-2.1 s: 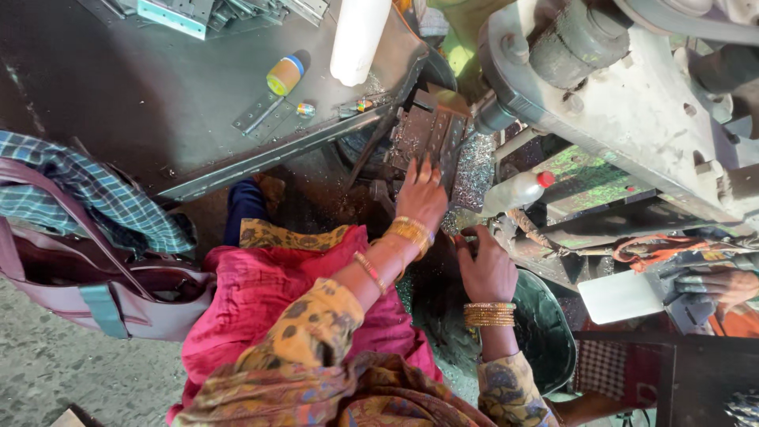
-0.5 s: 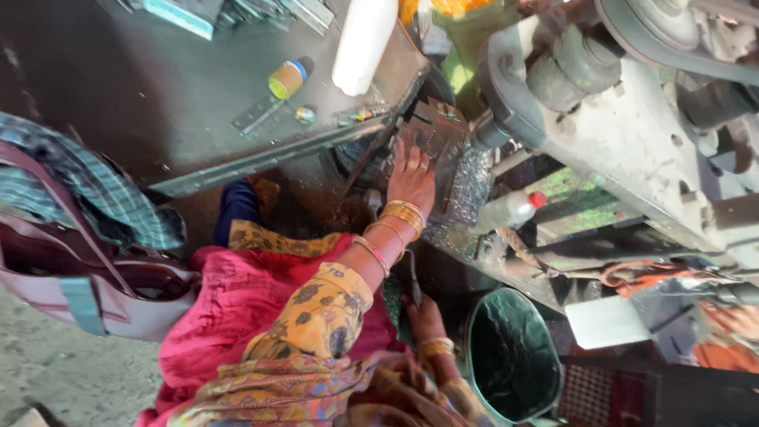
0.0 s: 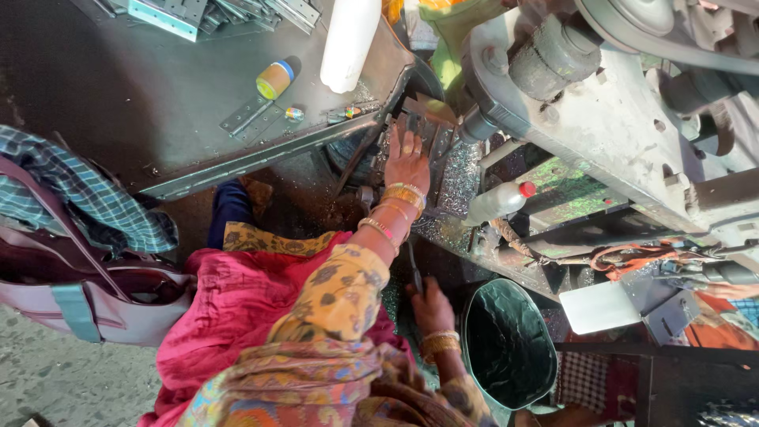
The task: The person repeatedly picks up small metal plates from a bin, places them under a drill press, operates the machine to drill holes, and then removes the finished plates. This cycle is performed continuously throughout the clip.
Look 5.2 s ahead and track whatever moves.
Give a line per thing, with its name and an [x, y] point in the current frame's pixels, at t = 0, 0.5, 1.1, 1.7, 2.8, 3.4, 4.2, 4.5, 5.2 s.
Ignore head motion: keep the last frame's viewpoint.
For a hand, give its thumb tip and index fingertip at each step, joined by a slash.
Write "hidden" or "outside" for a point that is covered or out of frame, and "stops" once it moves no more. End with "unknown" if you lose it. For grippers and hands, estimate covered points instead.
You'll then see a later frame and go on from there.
drill press feed lever: [416, 273] [432, 261] [421, 262] [409, 278] [430, 275] [437, 273] [436, 274] [431, 268] [410, 288]
steel hinge: [425, 134] [434, 176] [425, 177] [422, 159] [432, 152] stops
steel hinge: [245, 116] [245, 116] [245, 116] [245, 116] [245, 116] [248, 114] [218, 112] [385, 167] [423, 181]
left hand: [422, 164]/[418, 154] [442, 192]/[443, 188] [419, 192]/[411, 188] [422, 180]/[420, 170] [364, 155]/[362, 147] [258, 128]/[245, 111] [218, 120]/[209, 112] [373, 161]/[373, 141] [420, 193]/[415, 182]
right hand: [414, 293]/[422, 287] [450, 251]/[454, 251] [428, 282]/[433, 272] [408, 293]/[412, 288] [452, 267]/[460, 262] [457, 255]/[463, 254] [460, 268]/[464, 264] [451, 267]/[456, 266] [407, 304]/[414, 298]

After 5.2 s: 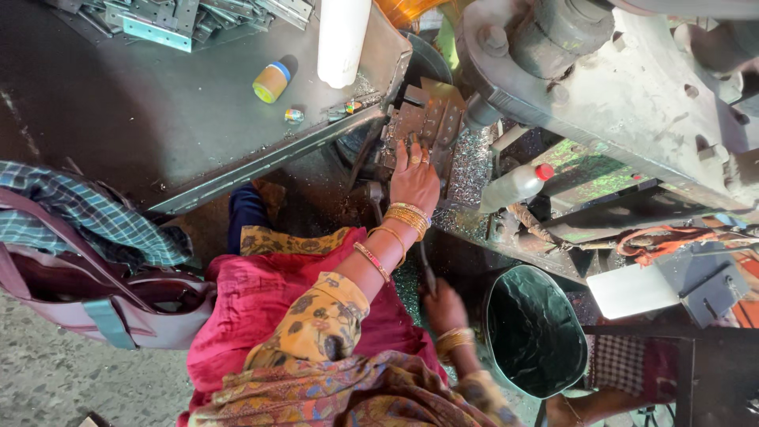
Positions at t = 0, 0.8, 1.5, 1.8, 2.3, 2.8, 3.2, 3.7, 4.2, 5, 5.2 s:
drill press feed lever: [427, 270] [430, 259] [431, 261] [451, 249] [447, 248] [424, 262] [431, 262] [436, 255] [426, 263] [463, 244] [476, 250]
steel hinge: [441, 123] [444, 101] hidden hidden hidden hidden hidden hidden hidden hidden hidden
steel hinge: [432, 160] [433, 138] [435, 123] [426, 171] [428, 164] [424, 156] [431, 147] [431, 128] [429, 125] hidden hidden
pile of steel hinges: [190, 17] [190, 17] [190, 17] [190, 17] [190, 17] [190, 17] [190, 17] [190, 17] [190, 17] [190, 17] outside
left hand: [430, 173]/[424, 162] [427, 163]/[424, 151] [430, 153]/[426, 141] [417, 194]/[427, 185] [424, 182]/[423, 174] [426, 177]/[421, 169] [424, 176]/[419, 169] [427, 157]/[424, 147] [430, 152]/[427, 138] [287, 76]/[275, 63] [240, 13]/outside
right hand: [424, 287]/[431, 280] [429, 284]/[429, 283] [432, 285]/[443, 276] [477, 235]/[483, 232] [466, 241]/[472, 241] [424, 273]/[432, 274] [431, 279]/[428, 272] [431, 281]/[432, 278] [429, 282]/[434, 280] [464, 251]/[470, 249] [449, 236]/[453, 235]

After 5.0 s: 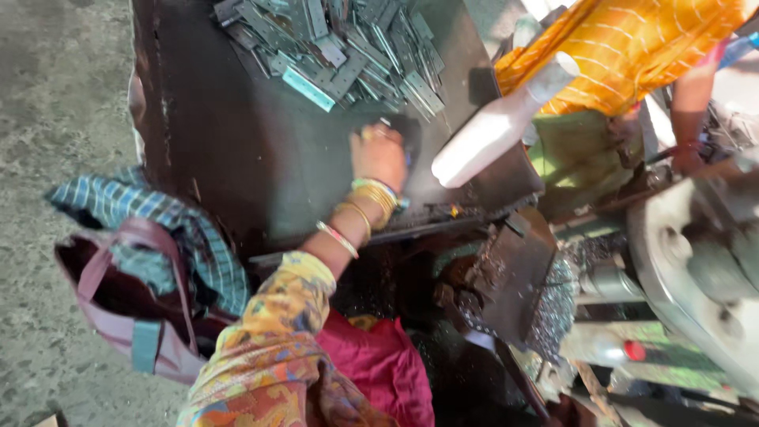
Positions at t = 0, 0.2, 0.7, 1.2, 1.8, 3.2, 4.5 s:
drill press feed lever: [517, 374] [523, 380] [519, 369] [512, 371] [511, 397] [458, 392] [479, 374]
steel hinge: hidden hidden hidden hidden [323, 171] [510, 294] [517, 249]
pile of steel hinges: [332, 50] [335, 52] [327, 49] [319, 94] [348, 129] stops
left hand: [399, 157]/[390, 142] [374, 90]/[375, 69] [370, 100]/[373, 89] [330, 179]/[332, 177] [320, 163]/[302, 157] [498, 314]/[489, 312] [510, 281]/[506, 266]
right hand: [517, 382]/[522, 381] [497, 354]/[500, 354] [509, 348]/[511, 348] [547, 389]/[551, 393] [514, 421]/[519, 423] [457, 418]/[465, 412] [468, 409]/[470, 409]

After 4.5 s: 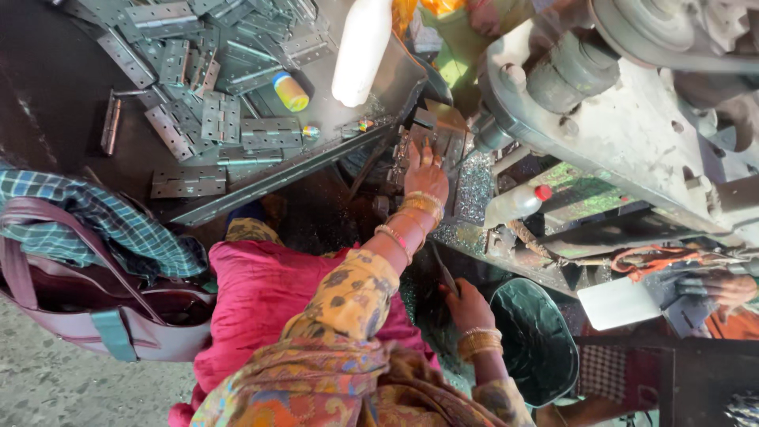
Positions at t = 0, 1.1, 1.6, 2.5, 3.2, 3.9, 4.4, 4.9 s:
drill press feed lever: [445, 270] [456, 271] [451, 278] [440, 287] [446, 272] [438, 279] [452, 284] [456, 263]
steel hinge: [439, 147] [447, 186] [447, 181] [443, 180] [438, 162] [431, 145] [447, 151] [447, 151]
left hand: [440, 177]/[435, 167] [448, 203]/[450, 202] [448, 205]/[437, 200] [438, 205]/[432, 200] [440, 197]/[432, 195] [440, 183]/[439, 168] [400, 162]/[402, 154] [253, 135]/[248, 129]
right hand: [442, 301]/[445, 301] [459, 282]/[473, 278] [447, 300]/[463, 298] [441, 301]/[450, 294] [441, 301]/[448, 303] [436, 302]/[440, 299] [456, 304]/[467, 294] [474, 279]/[486, 278]

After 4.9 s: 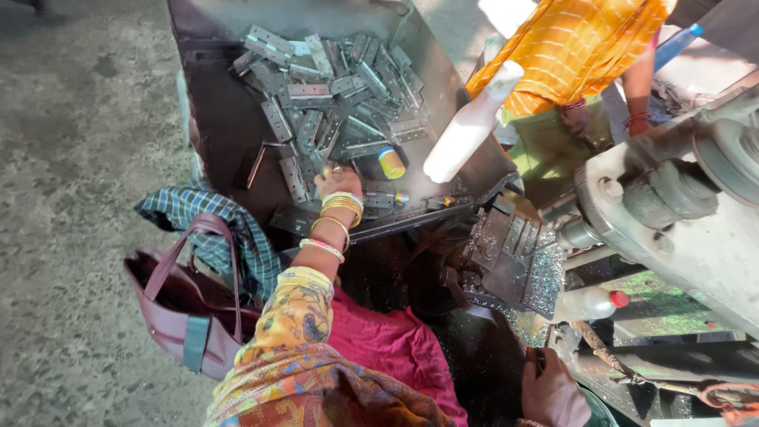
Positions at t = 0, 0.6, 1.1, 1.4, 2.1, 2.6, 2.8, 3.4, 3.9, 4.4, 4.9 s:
drill press feed lever: [512, 334] [519, 334] [512, 329] [514, 336] [491, 357] [492, 360] [504, 347] [495, 348] [495, 358] [487, 352] [474, 361]
steel hinge: [358, 197] [332, 176] [493, 256] [503, 270] [510, 255] [514, 256] [511, 250] [512, 247] [513, 242] [513, 232] [509, 237]
left hand: [351, 183]/[347, 178] [348, 189]/[348, 190] [489, 277]/[491, 261] [500, 296]/[495, 291] [499, 285]/[491, 282] [502, 275]/[496, 272] [505, 270]/[496, 267] [504, 272]/[502, 265] [503, 265]/[500, 261] [508, 259]/[504, 253] [495, 259]/[494, 256]
right hand: [530, 354]/[542, 357] [528, 347]/[541, 352] [520, 343]/[534, 345] [517, 352]/[531, 352] [489, 371]/[500, 370] [491, 375]/[496, 372] [494, 370]/[503, 377] [492, 369]/[494, 369] [490, 383]/[490, 383] [487, 381]/[489, 381] [470, 375]/[479, 381]

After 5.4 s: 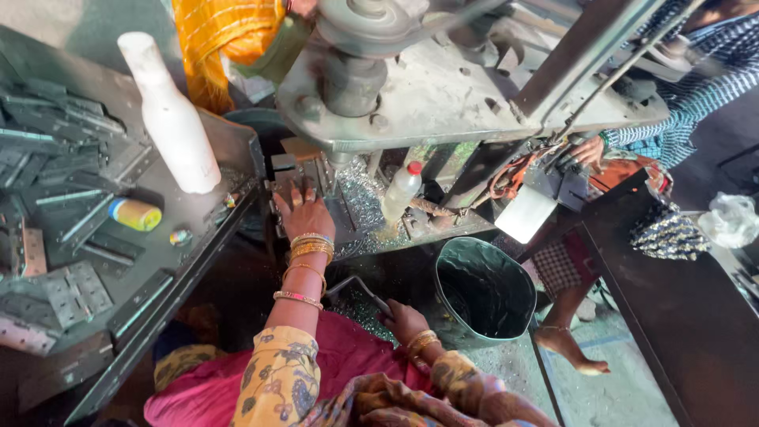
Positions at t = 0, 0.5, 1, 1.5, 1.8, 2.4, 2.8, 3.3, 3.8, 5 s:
drill press feed lever: [375, 298] [383, 276] [377, 276] [388, 299] [389, 289] [388, 299] [387, 294] [382, 284] [391, 280] [378, 267]
steel hinge: [313, 180] [339, 236] [329, 217] [329, 211] [322, 207] [322, 196] [324, 192] [311, 190] [311, 184] [321, 189]
folded steel hinge: [140, 304] [140, 304] [140, 304] [140, 304] [140, 304] [140, 304] [140, 304] [140, 304] [140, 304] [124, 301]
left hand: [327, 215]/[325, 198] [345, 255]/[342, 247] [332, 230]/[331, 221] [339, 226]/[331, 219] [336, 230]/[329, 222] [335, 222]/[329, 216] [336, 220]/[329, 211] [325, 219]/[320, 210] [327, 208]/[320, 191] [160, 279]/[164, 279]
right hand: [387, 319]/[393, 312] [390, 290]/[402, 280] [392, 291]/[405, 281] [398, 318]/[404, 311] [399, 314]/[406, 308] [393, 313]/[398, 304] [394, 308]/[399, 299] [392, 299]/[400, 294] [405, 305]/[409, 300] [392, 273]/[401, 259]

